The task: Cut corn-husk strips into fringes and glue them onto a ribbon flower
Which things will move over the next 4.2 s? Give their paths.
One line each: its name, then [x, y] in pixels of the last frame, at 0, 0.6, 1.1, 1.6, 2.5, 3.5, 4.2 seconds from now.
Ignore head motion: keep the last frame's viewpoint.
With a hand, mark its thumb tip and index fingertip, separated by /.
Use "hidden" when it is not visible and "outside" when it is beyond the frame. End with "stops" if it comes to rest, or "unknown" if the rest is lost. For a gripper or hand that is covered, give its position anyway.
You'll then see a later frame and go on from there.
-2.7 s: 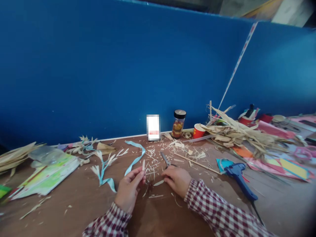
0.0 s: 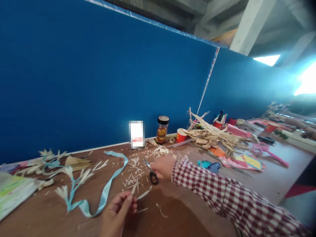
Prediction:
blue hot glue gun: [213, 167] [213, 167] [213, 167] [213, 167] [213, 167] [214, 171] [221, 167]
left hand: [134, 197]/[133, 196] [131, 194]/[131, 192] [132, 195]/[132, 192] [133, 195]/[131, 195] [136, 195]/[135, 199] [139, 199]/[137, 201] [138, 200]/[137, 201]
right hand: [157, 173]/[156, 171] [146, 185]/[144, 185] [160, 228]/[159, 221] [145, 193]/[144, 192] [139, 191]/[137, 189] [214, 180]/[217, 175] [225, 180]/[228, 175]

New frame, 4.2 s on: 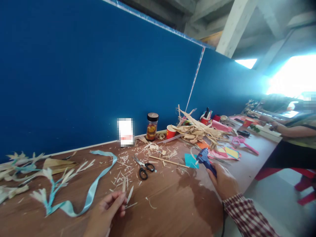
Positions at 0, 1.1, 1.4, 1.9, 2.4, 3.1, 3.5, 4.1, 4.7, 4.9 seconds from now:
blue hot glue gun: [204, 159] [203, 158] [225, 154] [191, 157] [138, 160] [138, 161] [141, 160] [145, 158] [137, 175] [136, 176]
small corn-husk petal: [124, 186] [186, 150] [189, 152] [159, 157] [112, 176] [131, 180] [132, 180] [118, 175] [110, 174] [111, 174]
left hand: [127, 195]/[126, 197] [189, 154]/[188, 155] [191, 157]/[190, 158] [162, 161]/[160, 166] [114, 182]/[114, 184] [133, 187]/[134, 191] [134, 188]/[134, 191] [120, 183]/[120, 185] [111, 180]/[114, 183] [111, 181]/[114, 183]
right hand: [208, 170]/[211, 166] [210, 173]/[210, 169] [226, 167]/[230, 166] unknown

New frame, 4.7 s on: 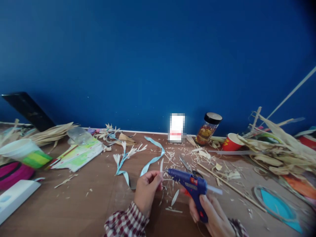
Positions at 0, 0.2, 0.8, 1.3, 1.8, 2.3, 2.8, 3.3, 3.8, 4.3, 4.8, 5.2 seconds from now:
blue hot glue gun: [193, 184] [192, 185] [193, 179] [192, 182] [192, 183] [192, 184] [191, 183] [191, 184] [191, 184] [191, 185] [196, 188] [214, 180]
right hand: [199, 194]/[186, 194] [199, 194]/[186, 196] [202, 186]/[187, 192] [199, 190]/[186, 196] [198, 191]/[187, 198] [198, 191]/[188, 199] [199, 191]/[189, 199] [197, 192]/[188, 200] [197, 192]/[188, 199] [197, 193]/[189, 202] [202, 198]/[189, 197] [220, 199]/[220, 181]

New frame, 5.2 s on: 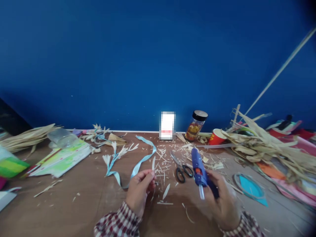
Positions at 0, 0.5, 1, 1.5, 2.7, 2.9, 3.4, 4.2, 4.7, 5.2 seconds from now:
blue hot glue gun: [199, 171] [254, 185] [256, 187] stops
small corn-husk petal: [154, 163] [154, 163] [154, 164] [156, 166] [160, 169] [160, 169] [161, 171] [161, 172] [162, 174] [163, 175]
small corn-husk petal: [166, 192] [166, 192] [166, 192] [163, 190] [161, 173] [161, 172] [162, 174] [162, 175] [164, 175] [165, 176]
left hand: [154, 171]/[154, 173] [156, 173]/[154, 172] [157, 174]/[156, 174] [158, 175]/[156, 175] [162, 178]/[161, 178] [163, 178]/[161, 179] [164, 180]/[162, 181] [165, 181]/[163, 182] [166, 181]/[164, 185] [166, 182]/[165, 187]
right hand: [204, 187]/[205, 171] [262, 198]/[263, 192] [182, 197]/[178, 192] [170, 191]/[169, 190] [163, 171]/[164, 175] [164, 171]/[164, 175] [163, 172]/[165, 176] [163, 174]/[166, 177] [164, 179]/[163, 172] [164, 181]/[163, 175]

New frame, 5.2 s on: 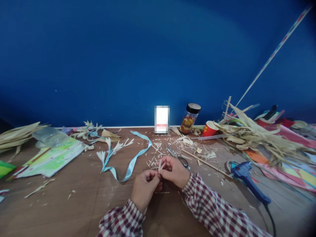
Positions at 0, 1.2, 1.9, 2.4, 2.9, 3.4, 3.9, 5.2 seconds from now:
small corn-husk petal: [159, 167] [158, 166] [160, 167] [157, 166] [159, 165] [148, 163] [96, 181] hidden
small corn-husk petal: [161, 167] [160, 167] [161, 167] [159, 167] [160, 166] [152, 163] [105, 183] hidden
left hand: [162, 173]/[161, 178] [161, 173]/[159, 175] [163, 174]/[161, 169] [159, 171]/[159, 175] [160, 171]/[160, 172] [152, 172]/[152, 174] [104, 186]/[102, 185] [176, 205]/[172, 187]
right hand: [160, 172]/[160, 167] [158, 166]/[160, 169] [161, 163]/[162, 167] [160, 164]/[159, 168] [161, 163]/[161, 168] [172, 163]/[171, 169] [212, 152]/[209, 150] outside/[169, 231]

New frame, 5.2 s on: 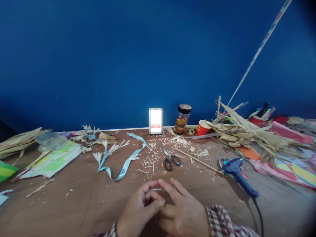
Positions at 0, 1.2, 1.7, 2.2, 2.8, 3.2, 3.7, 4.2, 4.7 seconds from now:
curled corn-husk strip: [191, 132] [191, 132] [190, 131] [175, 142] [153, 168] [155, 168] [148, 177] [145, 178] [146, 180]
right hand: outside/[156, 223] [185, 155]/[183, 153] [186, 130]/[186, 128] [177, 145]/[176, 139] [159, 171]/[160, 165] [157, 173]/[158, 170] [151, 181]/[151, 178] [150, 191]/[150, 182] [153, 188]/[149, 188]

